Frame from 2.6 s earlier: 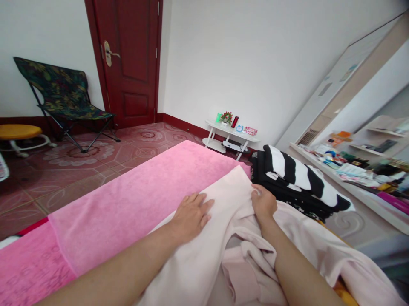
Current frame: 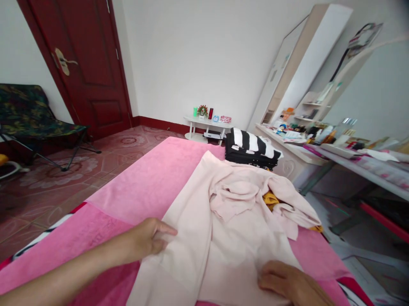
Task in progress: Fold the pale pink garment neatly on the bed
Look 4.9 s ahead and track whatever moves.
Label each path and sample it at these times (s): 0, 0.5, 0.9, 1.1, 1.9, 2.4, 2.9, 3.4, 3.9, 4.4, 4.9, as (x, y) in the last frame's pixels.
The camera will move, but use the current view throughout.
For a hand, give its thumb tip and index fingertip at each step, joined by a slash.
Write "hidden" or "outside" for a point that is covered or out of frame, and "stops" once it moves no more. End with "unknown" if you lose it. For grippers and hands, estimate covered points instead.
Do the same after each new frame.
pale pink sweatshirt: (224, 225) (222, 210) (225, 204) (218, 196) (213, 203) (215, 207) (215, 203) (215, 202) (211, 195) (213, 201) (215, 189)
left hand: (169, 242)/(175, 232) (207, 172)/(206, 168) (205, 164)/(206, 156) (195, 155)/(198, 144) (189, 185)/(193, 176) (190, 195)/(195, 184) (193, 195)/(199, 183) (191, 192)/(198, 182) (191, 196)/(198, 184) (192, 194)/(197, 185) (168, 167)/(169, 166)

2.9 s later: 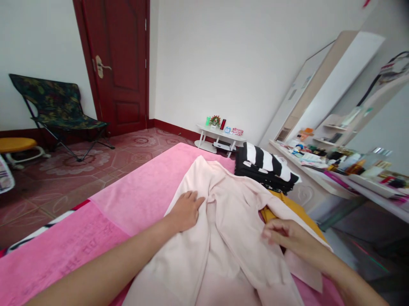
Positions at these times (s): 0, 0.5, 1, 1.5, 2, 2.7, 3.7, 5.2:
pale pink sweatshirt: (220, 225) (220, 222) (217, 214) (218, 221) (222, 210) (215, 208) (224, 230) (224, 223)
left hand: (196, 210)/(205, 198) (196, 206)/(204, 196) (195, 211)/(204, 198) (196, 210)/(203, 199) (175, 175)/(177, 174) (196, 168)/(190, 156) (165, 216)/(175, 219) (165, 216)/(172, 229)
right hand: (267, 229)/(268, 237) (233, 216)/(235, 206) (237, 220)/(236, 207) (242, 214)/(244, 206) (196, 202)/(188, 193) (247, 186)/(241, 179) (302, 289)/(279, 267) unknown

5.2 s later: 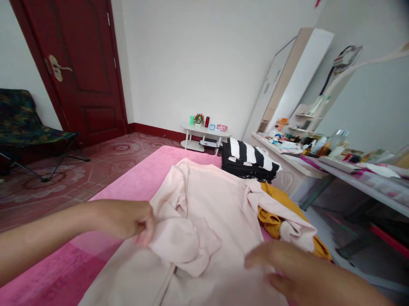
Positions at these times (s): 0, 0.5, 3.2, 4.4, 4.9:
pale pink sweatshirt: (211, 228) (211, 217) (212, 225) (200, 232) (190, 214)
left hand: (144, 234)/(152, 247) (209, 190)/(206, 180) (197, 180)/(195, 175) outside (179, 271)/(176, 278)

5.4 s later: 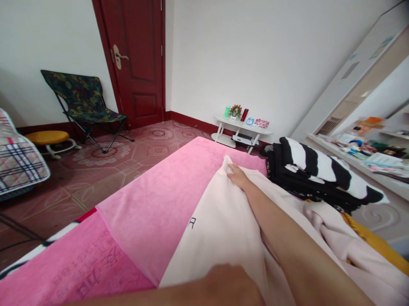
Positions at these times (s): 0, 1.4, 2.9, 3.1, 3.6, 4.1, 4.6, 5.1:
pale pink sweatshirt: (246, 234) outside (268, 278) (266, 265) (263, 254) (258, 287) (259, 279) (262, 268)
left hand: (260, 295)/(252, 304) outside/(217, 295) (248, 242)/(243, 214) (249, 246)/(244, 217) (248, 246)/(252, 228) (212, 194)/(215, 186) (218, 197)/(219, 189) (223, 198)/(219, 192)
right hand: (229, 172)/(228, 163) outside (334, 255)/(319, 234) (308, 233)/(302, 212) (327, 202)/(330, 210) (265, 212)/(257, 183) (320, 295)/(319, 295) unknown

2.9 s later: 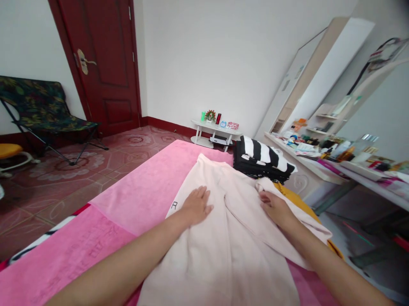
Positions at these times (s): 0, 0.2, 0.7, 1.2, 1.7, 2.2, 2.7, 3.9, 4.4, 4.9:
pale pink sweatshirt: (227, 225) (227, 220) (226, 214) (214, 220) (219, 223) (223, 219) (222, 211) (220, 209) (219, 212) (220, 213)
left hand: (213, 205)/(211, 190) (214, 208)/(212, 193) (214, 208)/(217, 198) (187, 178)/(190, 173) (192, 180)/(193, 176) (195, 180)/(194, 179) (216, 171)/(214, 168) (207, 162)/(205, 154) (207, 167)/(208, 157) (207, 156)/(206, 156)
right hand: (263, 203)/(257, 194) (253, 196)/(251, 184) (262, 175)/(264, 180) (213, 176)/(210, 163) (247, 219)/(249, 221) unknown

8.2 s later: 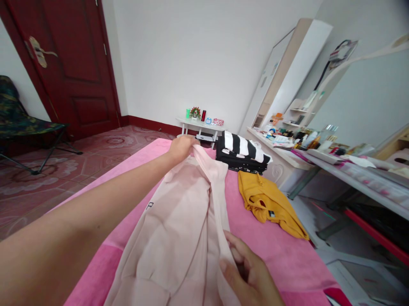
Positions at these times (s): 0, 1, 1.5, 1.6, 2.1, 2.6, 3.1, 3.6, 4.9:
pale pink sweatshirt: (189, 221) (191, 208) (188, 220) (188, 221) (185, 230) (182, 236) (187, 238) (194, 230) (181, 218)
left hand: (192, 149)/(199, 148) (195, 180)/(189, 169) (194, 181)/(189, 171) (193, 183)/(189, 173) (186, 208)/(189, 199) (183, 206)/(188, 188) unknown
right hand: (219, 261)/(216, 231) (201, 171)/(205, 165) (205, 177)/(206, 172) (206, 180)/(207, 175) (214, 209)/(213, 200) (199, 249)/(200, 251) (231, 224)/(228, 228) unknown

